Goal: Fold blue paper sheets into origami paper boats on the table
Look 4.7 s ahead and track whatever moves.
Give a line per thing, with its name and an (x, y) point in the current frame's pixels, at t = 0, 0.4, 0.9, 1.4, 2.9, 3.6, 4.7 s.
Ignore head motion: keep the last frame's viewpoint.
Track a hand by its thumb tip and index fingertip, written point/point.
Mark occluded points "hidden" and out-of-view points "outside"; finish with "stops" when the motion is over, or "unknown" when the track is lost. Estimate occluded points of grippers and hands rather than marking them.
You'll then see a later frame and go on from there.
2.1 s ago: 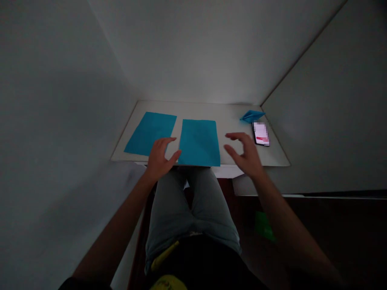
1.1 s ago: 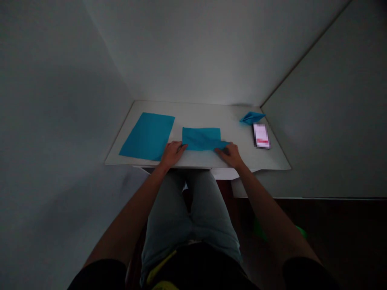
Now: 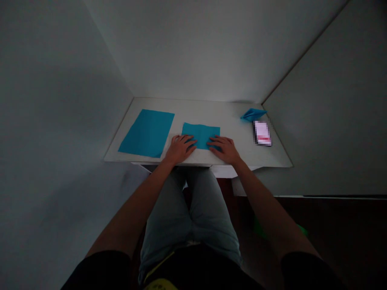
blue paper sheet: (201, 136) (199, 136) (200, 137) (198, 137) (200, 138) (206, 142) (209, 148)
left hand: (193, 146)/(196, 141) (192, 143)/(188, 133) (190, 141)/(189, 135) (194, 146)/(195, 139) (195, 146)/(198, 142) (200, 155)/(200, 143) (208, 154)/(205, 150)
right hand: (210, 148)/(207, 145) (206, 158)/(204, 146) (206, 158)/(205, 150) (211, 152)/(208, 148) (215, 147)/(209, 141) (214, 145)/(210, 143) (213, 155)/(212, 151)

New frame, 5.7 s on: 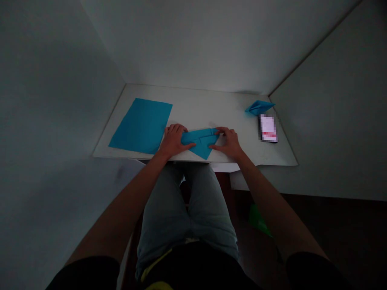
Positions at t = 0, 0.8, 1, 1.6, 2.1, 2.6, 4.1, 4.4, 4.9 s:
left hand: (193, 143)/(187, 133) (192, 145)/(193, 138) (193, 149)/(196, 145) (192, 147)/(193, 148) (188, 140)/(187, 129) (180, 144)/(172, 133) (184, 148)/(186, 139) (186, 162)/(189, 148) (184, 150)/(185, 147)
right hand: (208, 146)/(215, 129) (210, 142)/(212, 138) (210, 143)/(212, 141) (225, 133)/(216, 136) (211, 141)/(213, 136) (211, 139)/(213, 135) (214, 146)/(211, 144) (213, 164)/(214, 151) (218, 150)/(220, 150)

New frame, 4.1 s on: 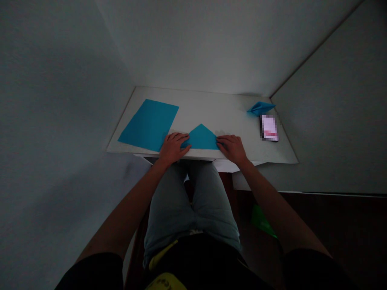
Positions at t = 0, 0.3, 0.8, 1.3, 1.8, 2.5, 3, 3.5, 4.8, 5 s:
blue paper sheet: (201, 139) (204, 144) (205, 144) (205, 144) (209, 142) (204, 136) (204, 135) (202, 136) (206, 137) (207, 138)
left hand: (189, 146)/(191, 138) (192, 159)/(194, 145) (189, 148)/(191, 144) (190, 155)/(195, 147) (191, 140)/(189, 141) (191, 128)/(183, 129) (191, 131)/(187, 131) (190, 128)/(184, 120) (193, 131)/(191, 128) (192, 131)/(192, 129)
right hand: (217, 144)/(215, 142) (217, 161)/(217, 149) (221, 147)/(223, 148) (219, 158)/(219, 149) (227, 142)/(226, 143) (220, 131)/(222, 134) (220, 133)/(221, 134) (221, 132)/(218, 130) (223, 132)/(222, 131) (224, 132)/(224, 132)

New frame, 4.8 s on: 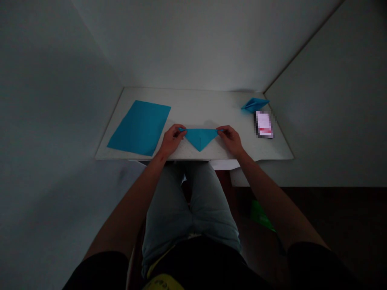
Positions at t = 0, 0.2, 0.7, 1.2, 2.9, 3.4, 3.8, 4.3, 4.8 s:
blue paper sheet: (200, 138) (201, 138) (204, 139) (204, 140) (208, 129) (223, 133) (221, 137) (218, 134) (215, 131)
left hand: (186, 132)/(184, 129) (186, 132)/(185, 130) (189, 136)/(187, 134) (189, 135)/(187, 136) (213, 143)/(209, 143) (223, 152)/(212, 151) (222, 159)/(213, 149) (203, 151)/(194, 127) (210, 135)/(204, 127)
right hand: (217, 131)/(217, 130) (218, 131)/(218, 131) (220, 130)/(220, 130) (218, 130)/(219, 130) (214, 136)/(216, 127) (212, 142)/(219, 141) (213, 143)/(216, 141) (211, 142)/(216, 140) (206, 141)/(207, 139)

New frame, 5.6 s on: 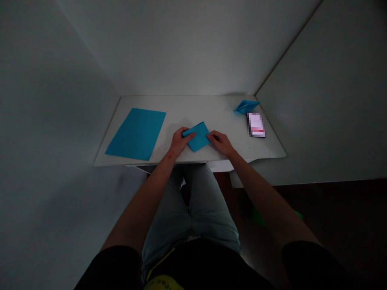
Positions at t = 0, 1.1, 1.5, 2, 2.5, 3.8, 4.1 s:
left hand: (196, 134)/(190, 132) (187, 140)/(189, 140) (189, 138)/(186, 130) (187, 139)/(189, 137) (190, 141)/(190, 138) (195, 143)/(193, 137) (194, 142)/(192, 135)
right hand: (207, 136)/(209, 141) (211, 136)/(207, 137) (206, 137)/(207, 128) (210, 134)/(210, 132) (205, 140)/(206, 137) (205, 138)/(206, 132) (206, 137)/(207, 133)

